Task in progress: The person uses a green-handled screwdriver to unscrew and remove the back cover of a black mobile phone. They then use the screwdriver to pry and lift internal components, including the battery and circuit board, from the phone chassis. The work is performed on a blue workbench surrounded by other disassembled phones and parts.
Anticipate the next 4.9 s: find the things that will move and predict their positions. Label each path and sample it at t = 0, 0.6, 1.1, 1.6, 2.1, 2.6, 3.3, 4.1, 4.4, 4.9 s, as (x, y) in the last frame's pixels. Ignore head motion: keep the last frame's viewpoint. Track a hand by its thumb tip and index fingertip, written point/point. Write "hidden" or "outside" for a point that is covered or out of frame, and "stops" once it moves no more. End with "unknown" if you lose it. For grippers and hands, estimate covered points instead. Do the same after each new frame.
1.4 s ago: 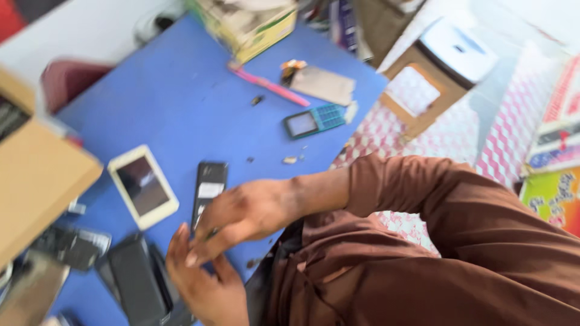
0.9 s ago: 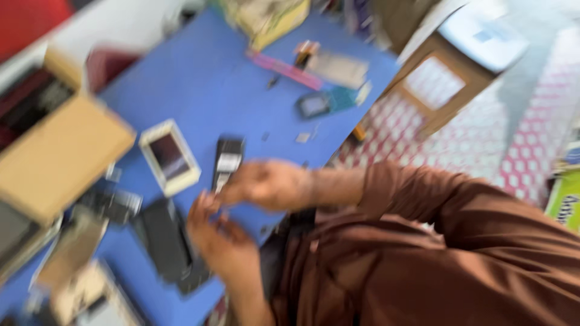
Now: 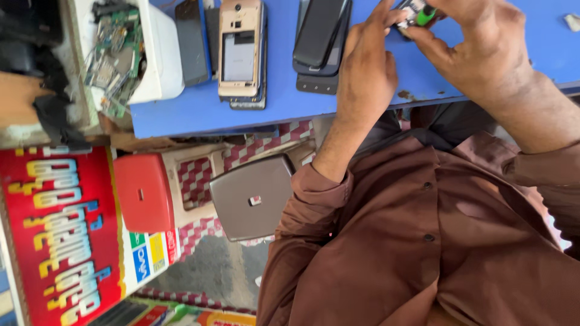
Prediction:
green-handled screwdriver: (426, 14) (415, 39) (433, 17) (423, 38) (432, 27) (440, 20) (457, 17) (472, 10) (500, 5) outside
black phone with open back and white label: (412, 11) (413, 13) (413, 15) (413, 19) (414, 22) (425, 1) (439, 1) stops
left hand: (382, 51)/outside (382, 55)/(387, 4) (383, 55)/(391, 5) (386, 54)/(390, 35) (382, 51)/(393, 14) (385, 54)/(393, 1) (381, 61)/(394, 7) (415, 49)/(407, 34) (411, 45)/(407, 33) (422, 55)/(424, 38)
right hand: (423, 25)/(447, 3) (409, 45)/(428, 15) (410, 39)/(436, 4) (410, 48)/(426, 28) (429, 34)/(438, 20) (419, 33)/outside (429, 32)/outside (446, 33)/outside (467, 21)/outside outside

